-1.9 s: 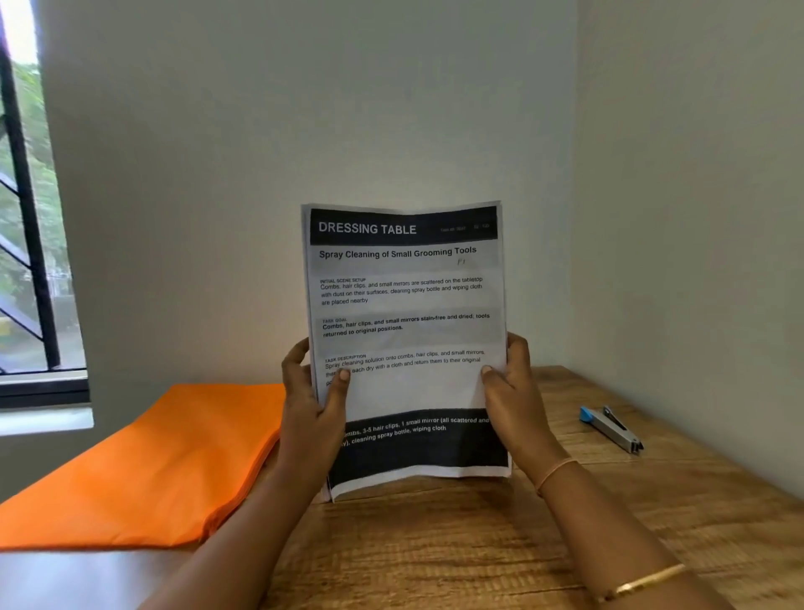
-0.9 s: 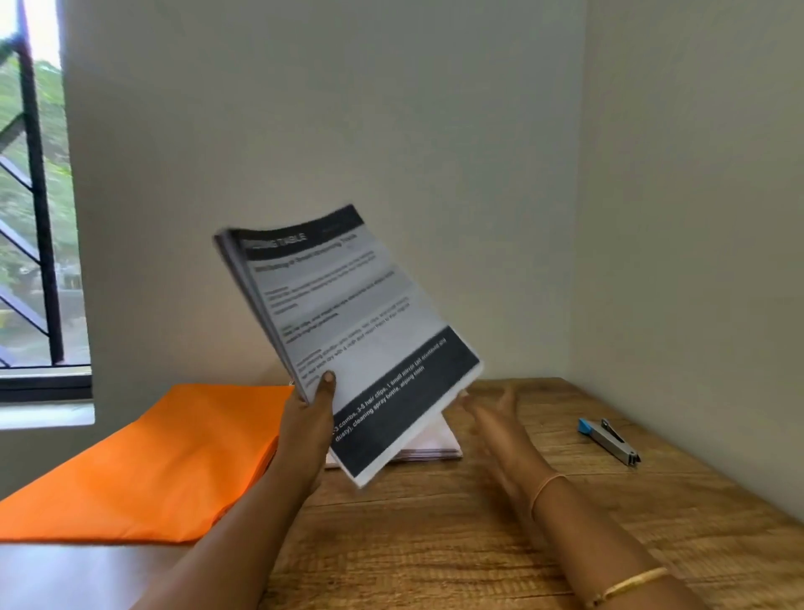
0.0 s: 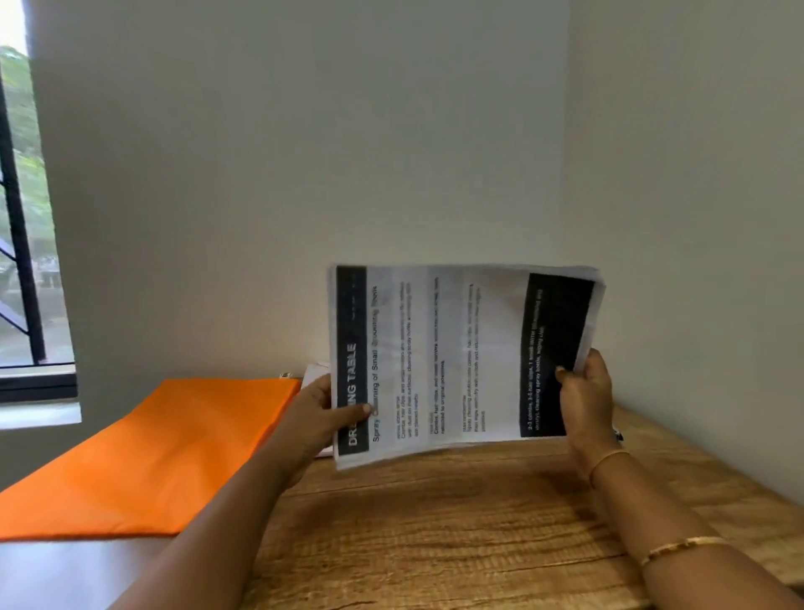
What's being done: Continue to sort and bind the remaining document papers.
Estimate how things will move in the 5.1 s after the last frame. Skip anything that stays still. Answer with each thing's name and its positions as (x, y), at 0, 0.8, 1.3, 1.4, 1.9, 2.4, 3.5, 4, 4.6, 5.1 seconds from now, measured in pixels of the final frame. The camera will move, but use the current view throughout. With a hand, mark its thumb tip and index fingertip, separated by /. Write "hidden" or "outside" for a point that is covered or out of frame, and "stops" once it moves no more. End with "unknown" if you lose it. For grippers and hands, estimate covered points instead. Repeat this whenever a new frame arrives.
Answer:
printed Dressing Table document set: (455, 356) (416, 369) (406, 357) (411, 354) (460, 314) (450, 338) (394, 349) (419, 349) (446, 358) (455, 366)
left hand: (368, 409)/(364, 387) (358, 404)/(358, 403) (379, 394)/(378, 384) (390, 404)/(389, 388) (373, 394)/(359, 373) (383, 425)/(368, 374) (395, 396)/(393, 382) (340, 375)/(332, 362) (370, 418)/(358, 388) (382, 457)/(374, 424)
right hand: (559, 365)/(558, 352) (522, 387)/(534, 386) (451, 398)/(438, 383) (462, 396)/(452, 377) (529, 356)/(519, 341) (522, 369)/(508, 359) (443, 401)/(435, 398) (497, 377)/(489, 375) (541, 354)/(530, 355) (542, 368)/(538, 360)

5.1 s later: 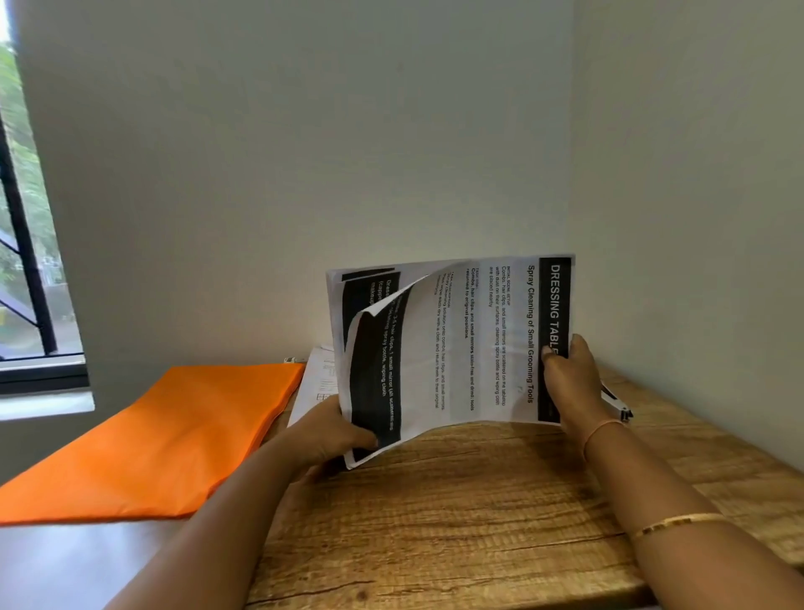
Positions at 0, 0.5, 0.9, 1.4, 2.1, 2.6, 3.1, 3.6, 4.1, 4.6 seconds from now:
printed Dressing Table document set: (457, 346) (431, 340) (412, 326) (443, 334) (450, 309) (440, 340) (388, 365) (404, 338) (455, 358) (460, 340)
left hand: (384, 438)/(375, 406) (366, 378)/(360, 378) (377, 367)/(367, 365) (344, 377)/(336, 362) (391, 425)/(393, 391) (407, 459)/(419, 425) (327, 351)/(332, 345) (327, 351)/(319, 337) (373, 433)/(377, 408) (372, 419)/(374, 396)
right hand: (547, 345)/(544, 337) (533, 350)/(553, 341) (453, 367)/(437, 381) (501, 350)/(492, 334) (525, 330)/(517, 322) (525, 359)/(511, 347) (488, 357)/(493, 347) (497, 362)/(494, 358) (562, 340)/(558, 334) (565, 337)/(563, 324)

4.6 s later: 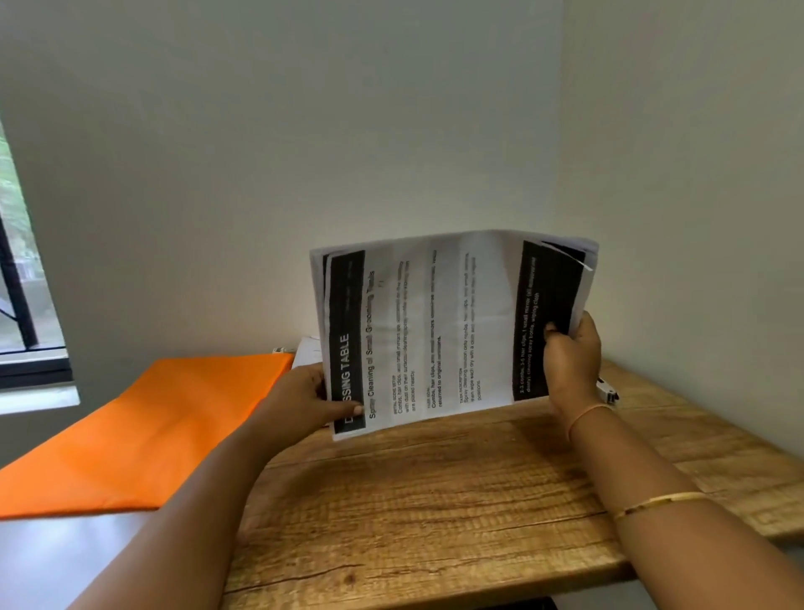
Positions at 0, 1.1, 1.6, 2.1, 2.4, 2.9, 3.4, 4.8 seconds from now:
printed Dressing Table document set: (448, 327) (444, 335) (452, 329) (451, 328) (441, 335) (447, 314) (446, 336) (387, 359)
silver stapler with blue tip: (607, 391) (607, 391) (607, 391) (607, 391) (607, 391) (607, 391) (607, 391) (430, 366)
left hand: (361, 407)/(363, 385) (357, 428)/(355, 413) (340, 417)/(352, 411) (346, 418)/(353, 409) (345, 425)/(345, 409) (342, 401)/(346, 386) (343, 411)/(354, 399) (344, 386)/(345, 371)
right hand: (553, 323)/(551, 309) (547, 334)/(542, 326) (557, 324)/(558, 323) (555, 324)/(557, 325) (543, 329)/(544, 334) (554, 313)/(557, 316) (548, 329)/(549, 330) (449, 357)/(446, 341)

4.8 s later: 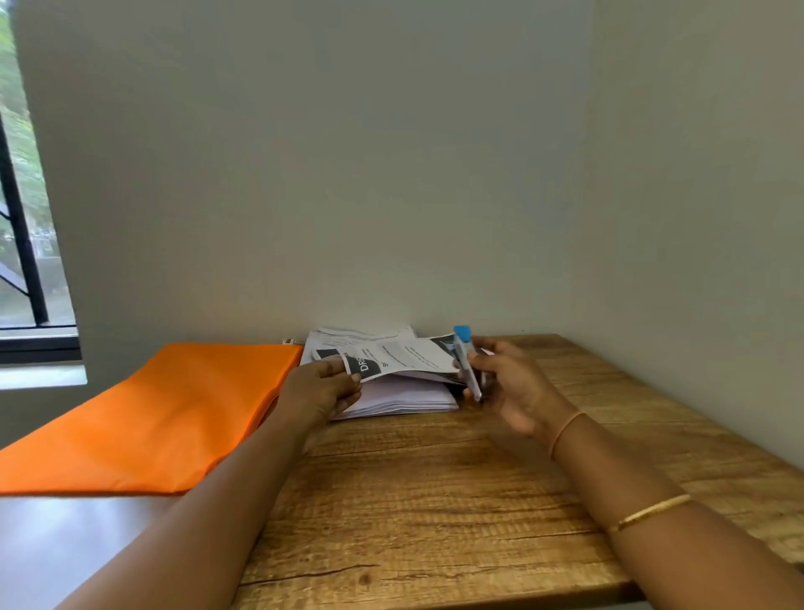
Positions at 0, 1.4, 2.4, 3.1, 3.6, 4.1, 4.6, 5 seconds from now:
printed Dressing Table document set: (402, 356) (421, 359) stops
silver stapler with blue tip: (467, 365) (384, 391) (388, 391) (387, 405) (388, 409) (389, 409) (390, 405) (383, 416)
left hand: (358, 380)/(359, 365) (362, 374)/(359, 363) (367, 380)/(366, 364) (378, 361)/(371, 370) (381, 369)/(371, 374) (380, 375)/(369, 377) (377, 354)/(379, 377) (379, 364)/(377, 379)
right hand: (465, 357)/(462, 341) (382, 378)/(382, 375) (387, 375)/(387, 374) (384, 389)/(374, 350) (383, 393)/(369, 357) (386, 391)/(367, 356) (388, 388)/(370, 349) (377, 396)/(364, 366)

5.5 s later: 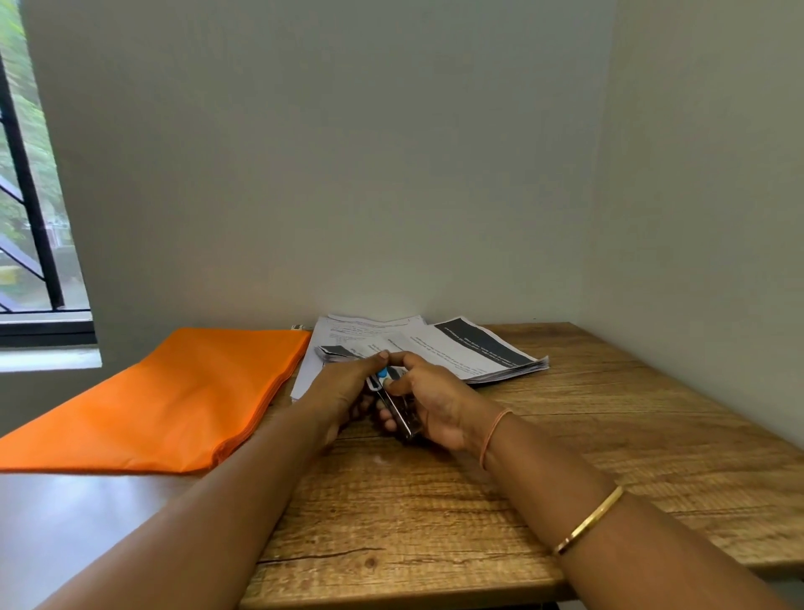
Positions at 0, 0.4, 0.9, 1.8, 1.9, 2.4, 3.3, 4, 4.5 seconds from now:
printed Dressing Table document set: (431, 347) (434, 346) (428, 347) (434, 352) (436, 351) (419, 342) (400, 358) (374, 354) (394, 360)
silver stapler with blue tip: (394, 402) (398, 392) (457, 382) (599, 370) (593, 371) (623, 383) stops
stack of white papers: (364, 327) (364, 327) (364, 327) (364, 327) (364, 327) (364, 327) (364, 327) (364, 327) (404, 405)
left hand: (385, 351)/(387, 368) (366, 357)/(375, 365) (366, 365)/(370, 368) (370, 361)/(365, 360) (375, 364)/(363, 359) (355, 336)/(357, 332) (370, 371)/(350, 348) (312, 372)/(309, 352) (335, 371)/(337, 365)
right hand: (388, 383)/(371, 357) (394, 377)/(384, 368) (448, 367)/(428, 383) (605, 373)/(613, 367) (599, 373)/(610, 365) (482, 379)/(472, 337) (453, 341)/(451, 354) (418, 370)/(427, 369) (465, 362)/(457, 365)

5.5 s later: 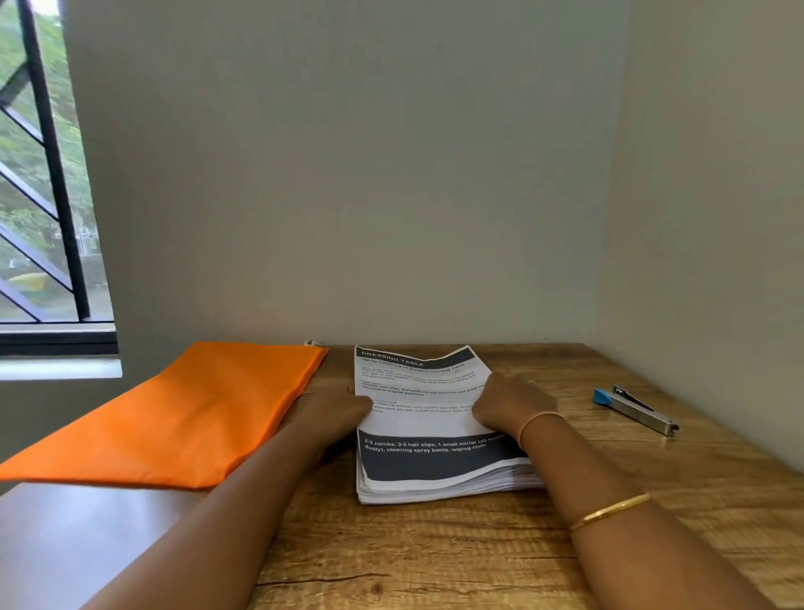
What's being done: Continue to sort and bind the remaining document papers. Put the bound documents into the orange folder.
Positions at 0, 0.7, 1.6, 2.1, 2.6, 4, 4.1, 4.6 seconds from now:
printed Dressing Table document set: (425, 410) (420, 414) (421, 415) (417, 343) (414, 301) (422, 402) (422, 402) (478, 407)
stack of white papers: (446, 491) (439, 496) (442, 501) (428, 474) hidden (441, 478) (443, 478) (434, 480)
left hand: (367, 402)/(375, 398) (367, 402)/(375, 384) (369, 395)/(367, 399) (364, 355)/(353, 332) (363, 327)/(345, 286) (352, 400)/(358, 409) (326, 388)/(333, 390) (194, 407)/(220, 386)
right hand: (484, 402)/(491, 387) (481, 405)/(483, 397) (485, 401)/(484, 395) (475, 360)/(468, 368) (470, 331)/(467, 316) (486, 391)/(492, 384) (484, 381)/(495, 379) (376, 388)/(370, 386)

